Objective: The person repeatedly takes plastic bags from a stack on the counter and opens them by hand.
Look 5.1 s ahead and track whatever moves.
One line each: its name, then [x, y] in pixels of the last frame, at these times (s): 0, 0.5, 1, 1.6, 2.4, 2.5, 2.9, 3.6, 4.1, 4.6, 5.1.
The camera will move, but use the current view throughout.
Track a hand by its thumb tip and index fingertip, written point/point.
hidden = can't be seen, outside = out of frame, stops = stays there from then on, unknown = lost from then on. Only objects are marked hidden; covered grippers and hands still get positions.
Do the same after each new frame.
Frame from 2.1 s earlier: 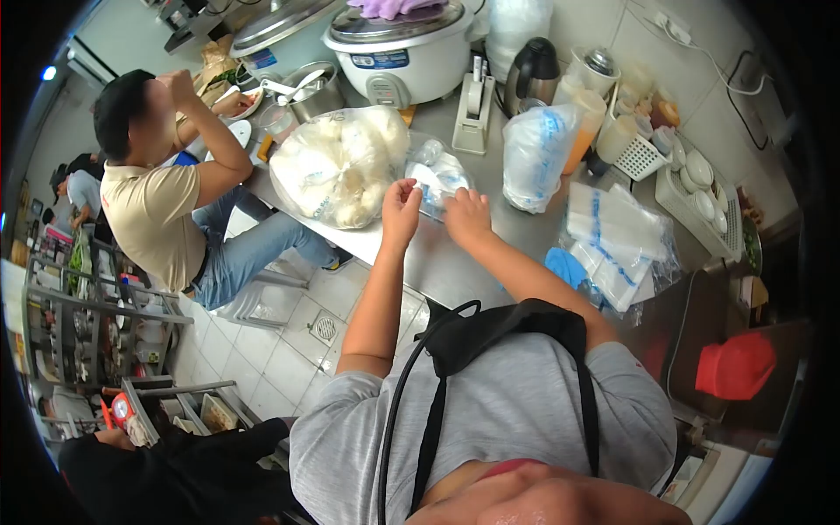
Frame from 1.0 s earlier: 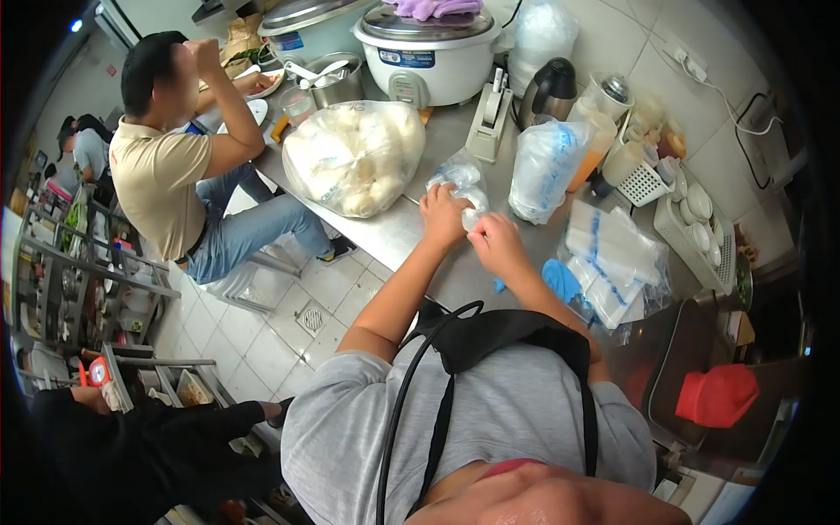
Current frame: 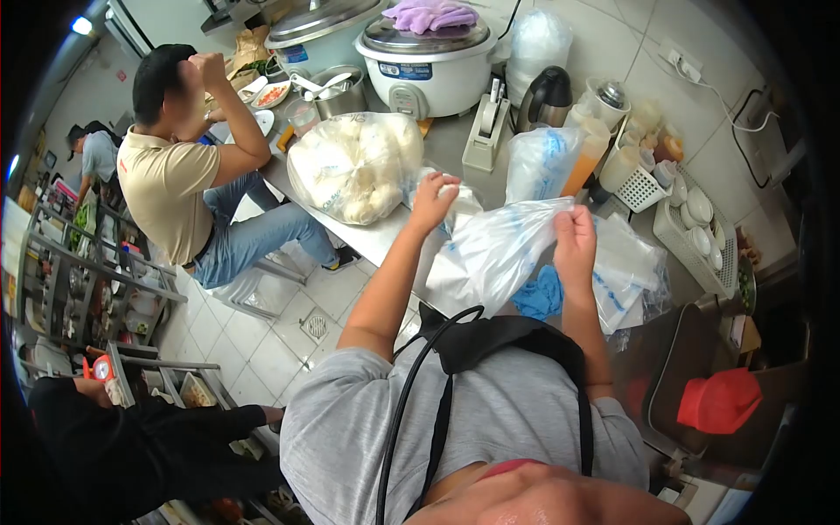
clear plastic bag with blue print: [496, 249] [500, 258] [525, 229] [479, 243] [496, 253] [503, 218] [518, 225] [488, 200] [450, 239] [454, 271] [450, 267]
left hand: [459, 195]/[460, 185] [514, 239]/[517, 234] [505, 224]/[515, 196] [489, 215]/[491, 210] [493, 221]/[486, 199] [503, 225]/[490, 193] [506, 247]/[517, 222] [471, 193]/[481, 187] [452, 195]/[482, 197] [522, 231]/[529, 224] [485, 224]/[487, 225]
right hand: [561, 216]/[556, 215] [527, 229]/[527, 223] [549, 221]/[540, 218] [528, 291]/[534, 285] [552, 233]/[548, 241] [555, 230]/[551, 237] [518, 245]/[519, 247] [553, 233]/[543, 232] [533, 233]/[527, 228] [522, 230]/[519, 230] [520, 236]/[523, 241]

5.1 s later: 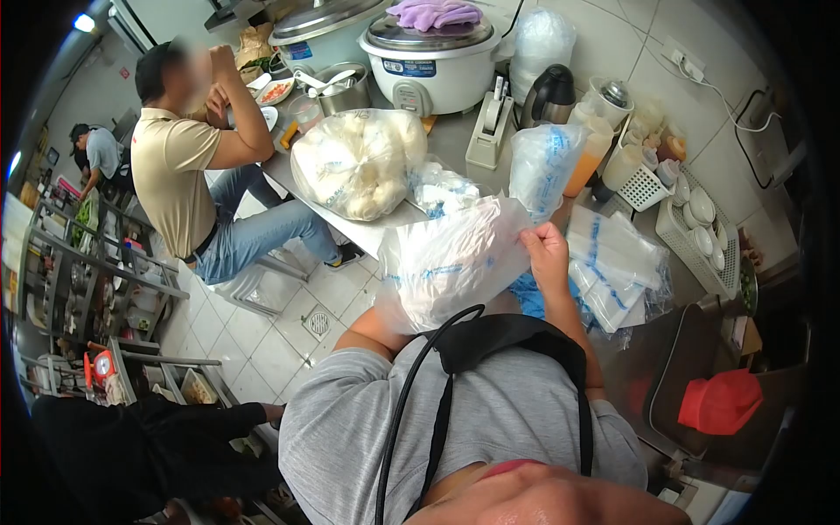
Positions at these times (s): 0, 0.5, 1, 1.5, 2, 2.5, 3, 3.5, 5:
clear plastic bag with blue print: [453, 262] [483, 261] [447, 227] [518, 177] [539, 163] [547, 160] [547, 160] [547, 160] hidden
clear plastic bag with blue print: hidden [394, 245] [399, 241] [437, 199] [474, 207] [474, 214] [444, 251] [466, 258] [531, 145]
left hand: [488, 220]/[490, 221] [483, 225]/[485, 227] [464, 224]/[467, 226] [511, 157]/[515, 161] [510, 190]/[512, 194] [504, 183]/[507, 188] [507, 208]/[511, 213] [508, 228]/[514, 232] [526, 88]/[548, 96]
right hand: [523, 232]/[526, 237] [561, 218]/[549, 217] [533, 246]/[507, 247] [588, 134]/[580, 139] [552, 188]/[548, 192] [568, 202]/[563, 205] [529, 251]/[524, 251] [532, 242]/[524, 244] [587, 126]/[580, 133]

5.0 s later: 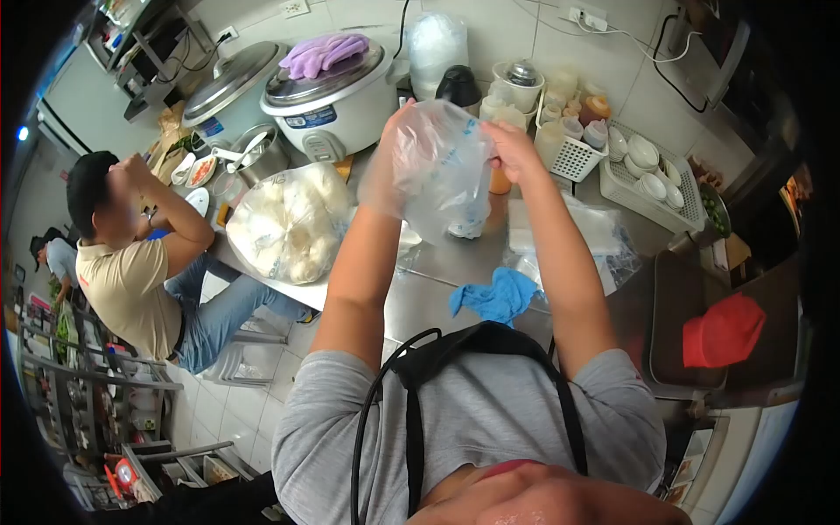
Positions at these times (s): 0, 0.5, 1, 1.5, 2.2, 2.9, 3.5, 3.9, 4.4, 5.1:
clear packet of crumpled plastic bags: [369, 232] [369, 232] [369, 232] [378, 237] [362, 235] [381, 228] [390, 243] [391, 239] [368, 235] [365, 230]
clear plastic bag with blue print: [433, 168] [460, 176] [464, 186] [460, 177] stops
clear plastic bag with blue print: hidden hidden hidden hidden hidden hidden hidden [422, 243] [423, 250] [415, 228]
left hand: [413, 111]/[438, 110] [448, 177]/[460, 180] [446, 204]/[442, 207] [389, 236]/[382, 231] [399, 240]/[395, 236] [408, 256]/[406, 240] [419, 256]/[412, 246] [421, 255]/[416, 236] [391, 252]/[389, 238] [430, 241]/[422, 229]
right hand: [489, 125]/[484, 135] [484, 181]/[478, 189] [485, 198]/[480, 197] [456, 295]/[456, 291] [410, 260]/[410, 258] [415, 249]/[413, 246] [425, 244]/[423, 247] [424, 252]/[436, 252] [452, 247]/[457, 252] [458, 251]/[461, 236]

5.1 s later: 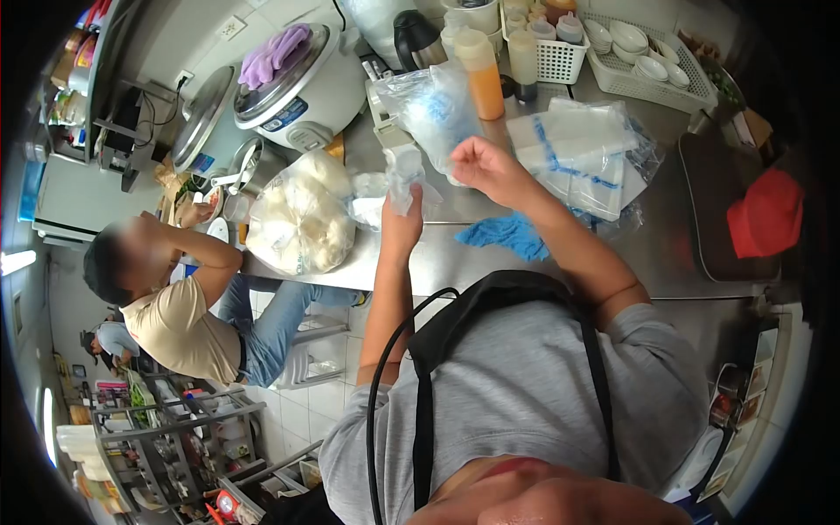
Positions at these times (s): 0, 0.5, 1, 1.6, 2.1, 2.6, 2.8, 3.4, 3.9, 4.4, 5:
clear plastic bag with blue print: [407, 180] [425, 173] [400, 193] [431, 211] [461, 226] [435, 241] [441, 243] [438, 252] [388, 71] [450, 129] [447, 107]
left hand: [426, 188]/[416, 178] [399, 194]/[404, 194] [384, 189]/[371, 169] [425, 195]/[418, 195] [433, 201]/[433, 205] [430, 182]/[453, 177] [457, 194]/[473, 186] [444, 166]/[460, 178] [403, 95]/[425, 92] [436, 146]/[447, 144] [459, 129]/[426, 94]
right hand: [451, 188]/[452, 172] [465, 156]/[464, 160] [457, 227]/[458, 227] [486, 204]/[490, 193] [474, 185]/[481, 195] [462, 205]/[454, 216] [466, 204]/[456, 211] [501, 133]/[497, 160] [449, 81]/[448, 88] [478, 128]/[474, 125] [442, 150]/[449, 121]

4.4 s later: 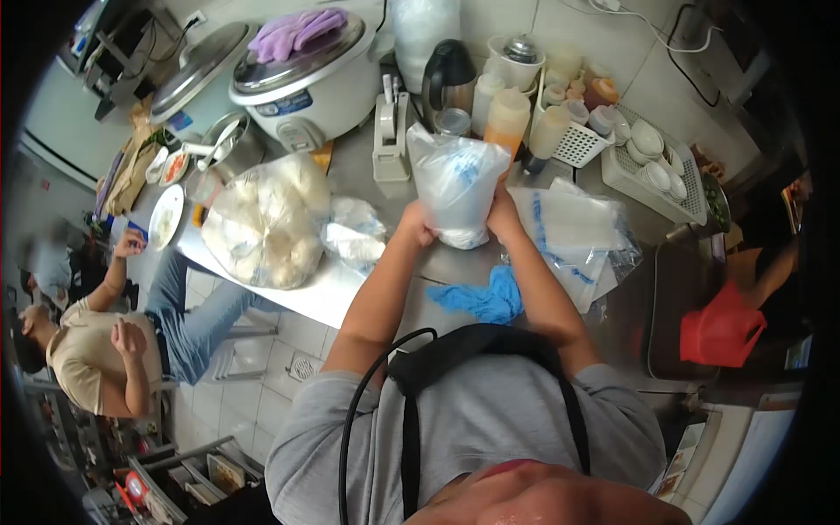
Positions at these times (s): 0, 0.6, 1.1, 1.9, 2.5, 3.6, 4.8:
clear plastic bag with blue print: [457, 184] [473, 173] [464, 183] stops
clear plastic bag with blue print: hidden hidden hidden hidden [378, 269] [403, 263] [441, 242]
left hand: [435, 195]/[446, 196] [481, 202]/[455, 147] [416, 234]/[387, 200] [379, 271]/[373, 243] [367, 249]/[370, 243] [386, 244]/[394, 227] [440, 254]/[435, 266]
right hand: [484, 192]/[481, 187] [450, 213]/[464, 182] [471, 313]/[471, 293] [381, 253]/[385, 251] [402, 286]/[406, 286] [503, 242]/[475, 269] [485, 257]/[480, 255]

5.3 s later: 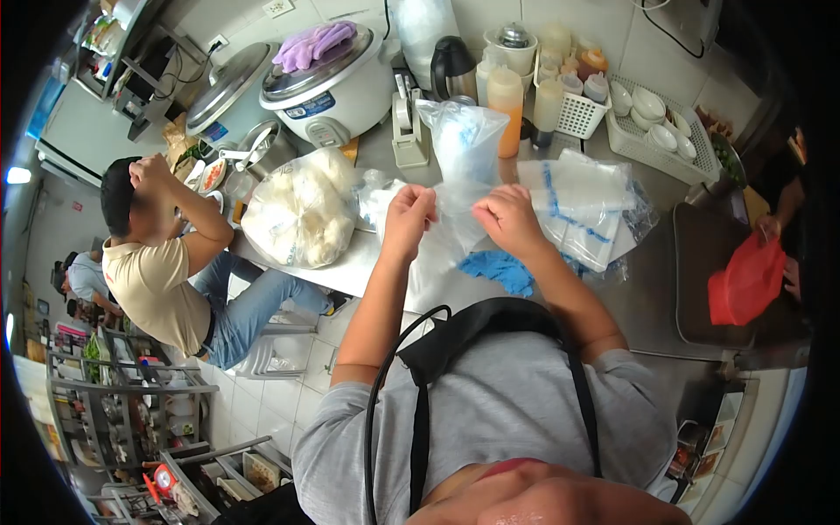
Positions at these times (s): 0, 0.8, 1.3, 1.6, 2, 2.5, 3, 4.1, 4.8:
clear plastic bag with blue print: [444, 239] [443, 89] [465, 159] stops
clear plastic bag with blue print: hidden hidden hidden hidden hidden hidden [395, 232] [397, 208] [416, 195]
left hand: [431, 190]/[429, 195] [423, 121]/[449, 132] [452, 176]/[453, 175] [424, 173]/[413, 160] [374, 197]/[370, 190] [403, 236]/[400, 209] [400, 223]/[401, 216] [374, 196]/[392, 189] [454, 220]/[444, 210]
right hand: [478, 215]/[479, 207] [491, 131]/[486, 136] [493, 170]/[494, 166] [500, 203]/[504, 205] [416, 229]/[416, 223] [405, 218]/[408, 219] [407, 244]/[412, 241] [492, 263]/[493, 253] [454, 220]/[462, 213]

